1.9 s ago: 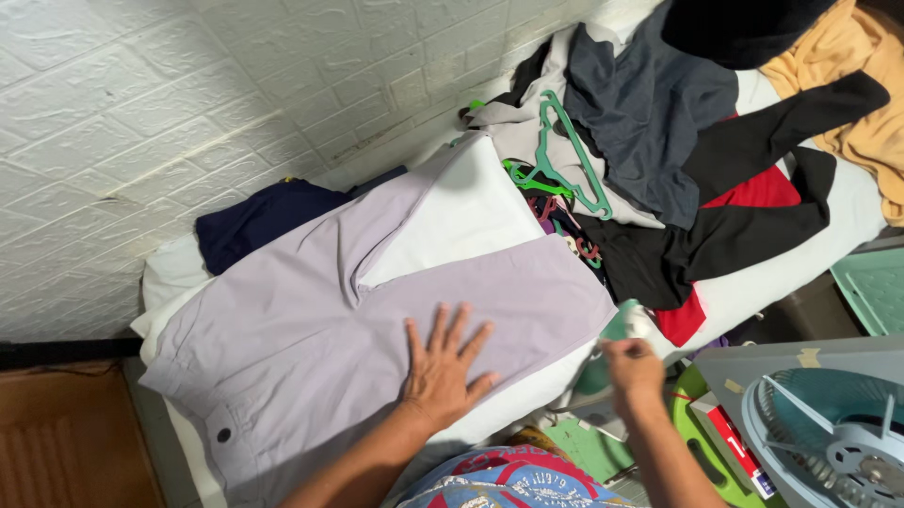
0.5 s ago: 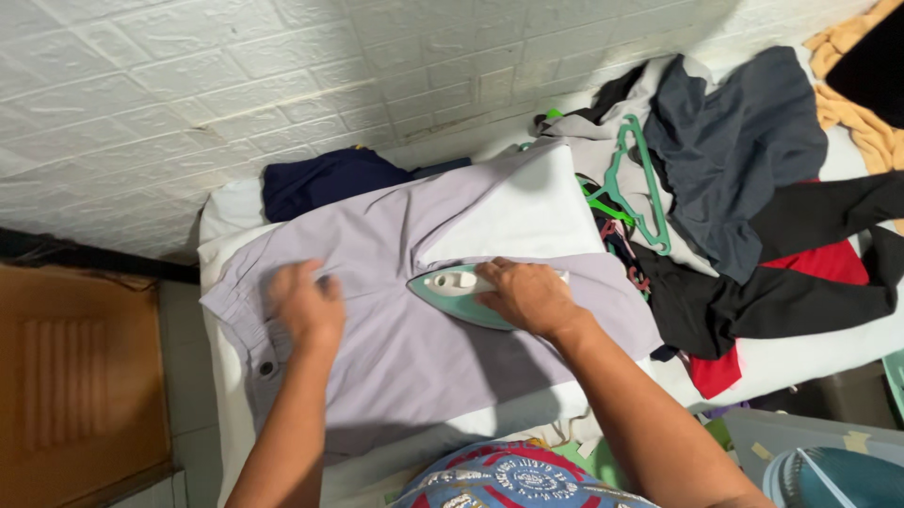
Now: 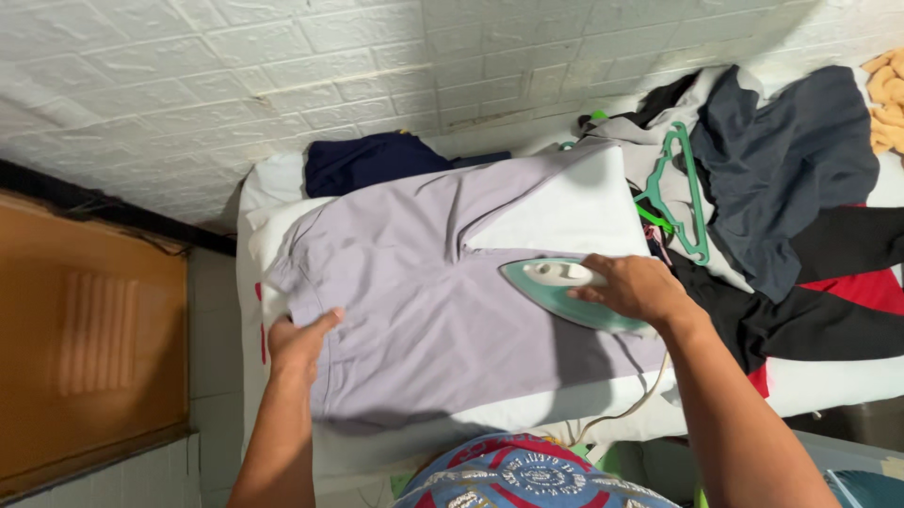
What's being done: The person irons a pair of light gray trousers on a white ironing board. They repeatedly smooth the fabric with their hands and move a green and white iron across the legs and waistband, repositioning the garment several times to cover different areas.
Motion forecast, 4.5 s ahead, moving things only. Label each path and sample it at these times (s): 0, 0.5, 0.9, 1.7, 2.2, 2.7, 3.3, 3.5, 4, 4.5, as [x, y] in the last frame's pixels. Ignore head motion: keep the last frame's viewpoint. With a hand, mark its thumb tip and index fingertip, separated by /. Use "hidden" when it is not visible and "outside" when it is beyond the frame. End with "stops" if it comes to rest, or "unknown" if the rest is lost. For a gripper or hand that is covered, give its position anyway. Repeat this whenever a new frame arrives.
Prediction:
green and white iron: [572, 292] [445, 305] [393, 321] [549, 329] [423, 341] [389, 338] [555, 344] [501, 351] [408, 361] [429, 359]
light gray trousers: [438, 282] [433, 271] [431, 265] [430, 291] [424, 288] [430, 277] [433, 290] [430, 292] [434, 288] [437, 285]
left hand: [337, 308]/[311, 300] [300, 298]/[279, 290] [317, 315]/[268, 304] [307, 339]/[295, 309] [313, 335]/[297, 312] [285, 351]/[282, 351] [269, 357]/[265, 358] [265, 355]/[255, 359] [311, 390]/[297, 399] [319, 370]/[298, 376]
right hand: [572, 294]/[585, 266] [443, 317]/[450, 287] [389, 335]/[397, 305] [557, 343]/[558, 309] [422, 358]/[430, 324] [388, 350]/[397, 316] [564, 364]/[564, 324] [508, 372]/[507, 336] [409, 380]/[418, 346] [430, 371]/[439, 334]

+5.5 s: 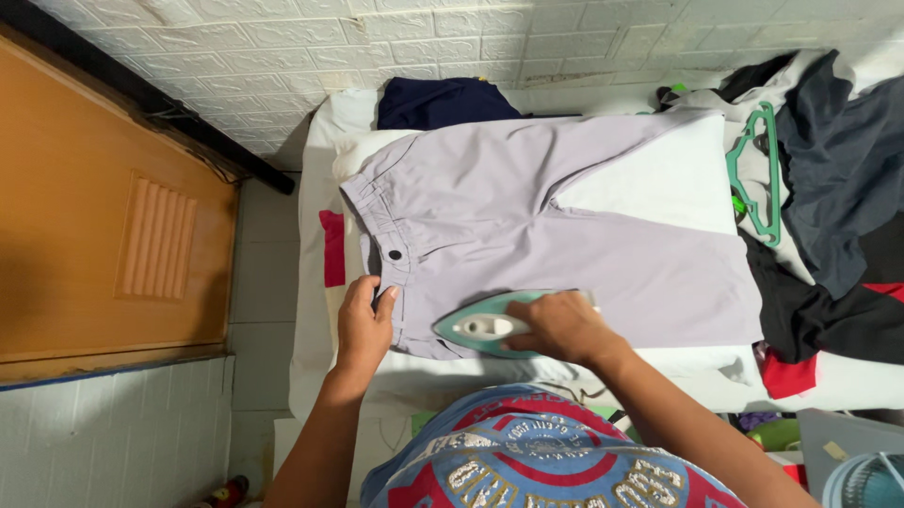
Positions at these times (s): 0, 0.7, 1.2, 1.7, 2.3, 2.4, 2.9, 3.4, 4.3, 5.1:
green and white iron: [503, 326] [601, 318] [548, 275] [495, 263] [718, 280] [713, 276] [630, 244] [642, 249] [724, 303] [546, 311]
light gray trousers: [516, 236] [513, 232] [516, 225] [519, 218] [539, 244] [543, 245] [537, 238] [525, 227] [525, 232] [525, 225]
left hand: [395, 289]/[378, 281] [402, 259]/[392, 266] [396, 257]/[381, 249] [396, 266]/[359, 235] [546, 207]/[573, 193] [562, 204]/[592, 195] [553, 184]/[563, 179] [474, 202]/[481, 189] [397, 271]/[372, 277] [413, 306]/[377, 268]
right hand: [504, 349]/[512, 319] [606, 332]/[613, 296] [552, 285]/[560, 253] [495, 270]/[506, 239] [721, 278]/[749, 245] [715, 275]/[734, 248] [632, 245]/[648, 214] [637, 244]/[653, 217] [737, 320]/[746, 282] [551, 337]/[558, 305]

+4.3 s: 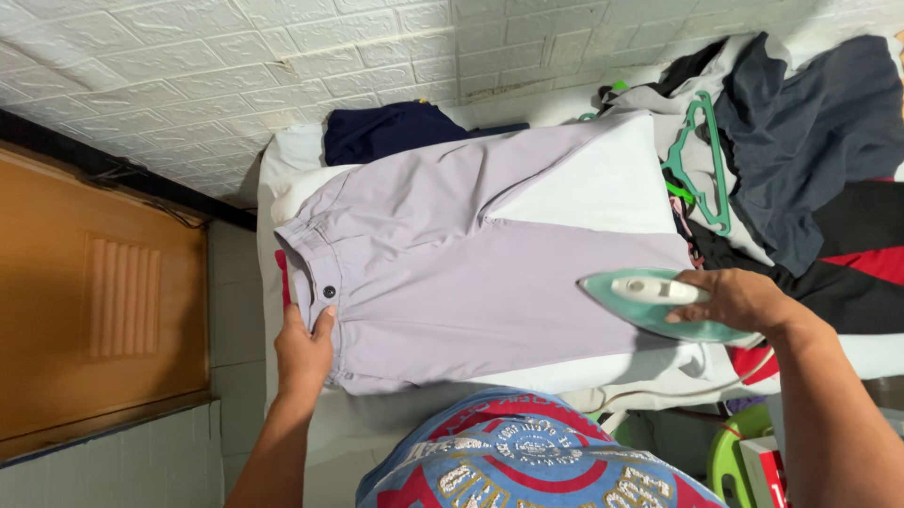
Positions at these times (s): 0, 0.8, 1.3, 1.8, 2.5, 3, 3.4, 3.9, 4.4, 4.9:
green and white iron: [657, 303] [447, 339] [425, 361] [442, 374] [629, 302] [735, 291] [839, 349] [822, 356] [799, 343] [772, 278]
light gray trousers: [459, 254] [457, 247] [455, 248] [454, 254] [452, 254] [442, 250] [462, 239] [494, 245] [455, 255] [453, 247]
left hand: [332, 308]/[310, 316] [351, 341]/[313, 307] [338, 335]/[315, 312] [337, 316]/[308, 306] [331, 318]/[293, 305] [495, 261]/[498, 235] [591, 229]/[584, 209] [582, 232]/[593, 216] [485, 251]/[483, 220] [447, 292]/[451, 257]
right hand: [668, 320]/[676, 280] [485, 358]/[494, 325] [470, 379]/[485, 346] [485, 372]/[499, 334] [616, 279]/[652, 273] [691, 292]/[732, 291] [803, 358]/[834, 334] [780, 363]/[798, 334] [760, 339]/[749, 325] [694, 253]/[701, 254]

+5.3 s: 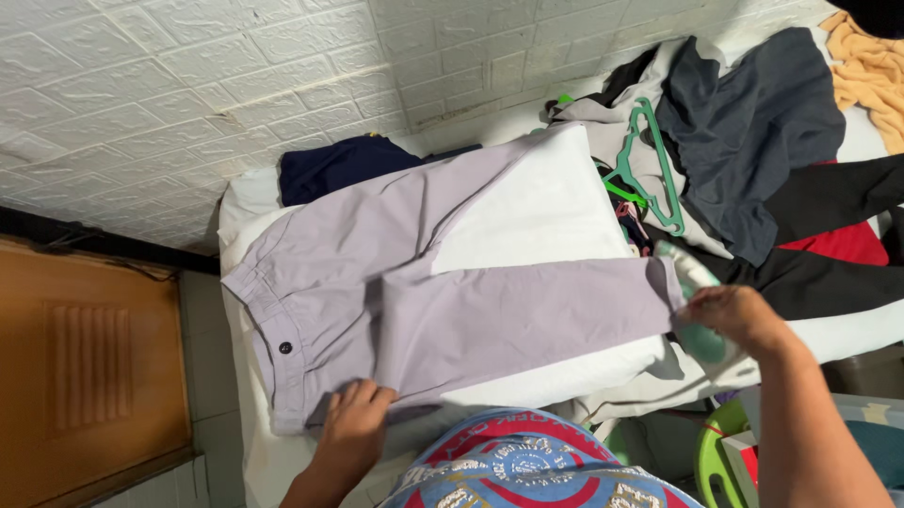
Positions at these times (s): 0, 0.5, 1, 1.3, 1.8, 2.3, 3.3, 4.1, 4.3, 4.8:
green and white iron: [698, 310] [698, 310] [698, 310] [698, 310] [698, 310] [698, 310] [698, 310] [698, 310] [698, 310] [714, 276]
light gray trousers: [410, 292] [391, 283] [404, 295] [418, 291] [404, 288] [409, 282] [411, 278] [427, 267] stops
left hand: [376, 411]/[391, 394] [436, 290]/[441, 284] [408, 274]/[401, 282] [409, 257]/[411, 252] [515, 362]/[510, 354] [506, 348]/[509, 342] [578, 246]/[562, 250] [614, 274]/[635, 259] [608, 313]/[630, 291] [569, 339]/[579, 294]
right hand: [681, 316]/[685, 315] [684, 264]/[681, 282] [654, 260]/[657, 269] [650, 256]/[647, 266] [681, 306]/[680, 316] [685, 317]/[690, 310] [666, 316]/[668, 317] [671, 313]/[675, 315] [672, 314]/[678, 316] [691, 269]/[678, 288]

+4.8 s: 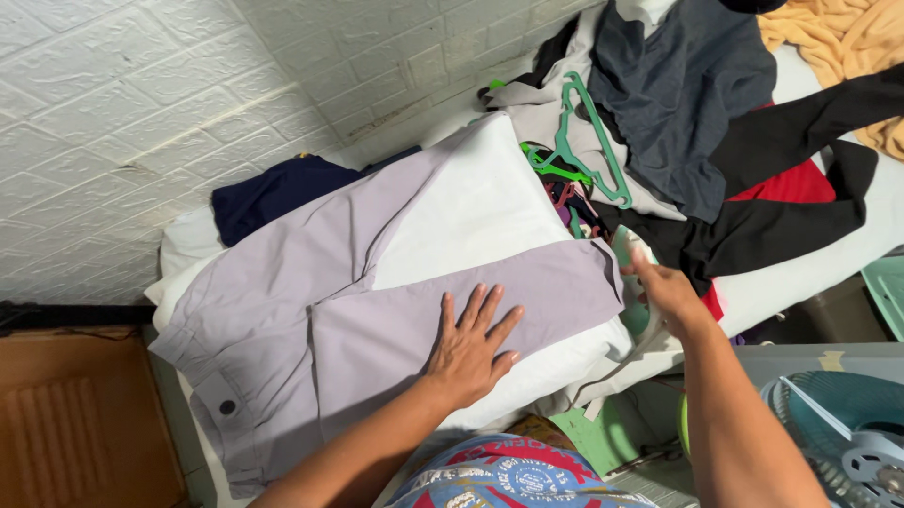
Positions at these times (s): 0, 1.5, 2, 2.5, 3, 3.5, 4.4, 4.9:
green and white iron: [636, 279] [616, 236] [686, 252] [551, 339] [456, 325] [503, 313] [522, 325] [469, 365]
light gray trousers: [356, 313] [343, 304] [340, 318] [340, 318] [338, 339] [346, 333] [333, 346] [332, 354]
left hand: [515, 356]/[518, 307] [438, 294]/[428, 279] [488, 348]/[500, 308] [415, 301]/[400, 268] [366, 303]/[355, 299] [343, 283]/[348, 282] [405, 431]/[413, 418] [388, 457]/[398, 443]
right hand: [633, 257]/[626, 276] [609, 262]/[614, 266] [683, 265]/[683, 232] [566, 345]/[588, 322] [462, 330]/[469, 299] [509, 320]/[511, 285] [538, 344]/[520, 307] [488, 391]/[467, 354]

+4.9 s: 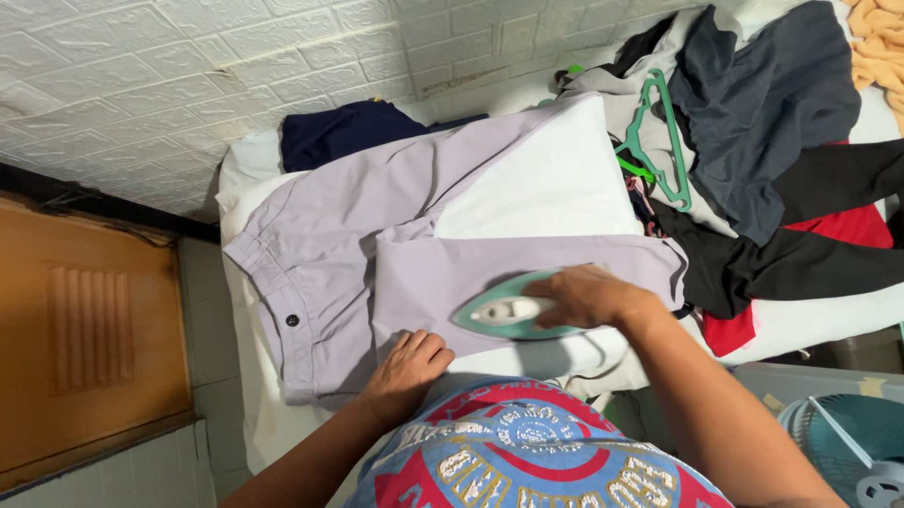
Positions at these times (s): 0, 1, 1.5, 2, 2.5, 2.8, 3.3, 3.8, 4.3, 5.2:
green and white iron: [525, 306] [529, 301] [498, 351] [463, 272] [552, 312] [564, 257] [567, 266] [502, 265] [533, 270] [629, 354]
light gray trousers: [407, 264] [403, 260] [397, 255] [399, 246] stops
left hand: [436, 373]/[447, 362] [389, 274]/[369, 259] [378, 273]/[369, 257] [378, 273]/[374, 252] [482, 319]/[489, 278] [490, 326]/[488, 277] [437, 302]/[443, 264] [423, 291]/[428, 262] [411, 277]/[418, 254] [463, 255]/[464, 243]
right hand: [543, 331]/[525, 296] [531, 301]/[550, 280] [500, 345]/[513, 333] [470, 267]/[490, 256] [562, 309]/[586, 297] [574, 247]/[596, 234] [566, 277]/[588, 250] [525, 281]/[530, 249] [545, 293]/[563, 260] [625, 357]/[661, 345]

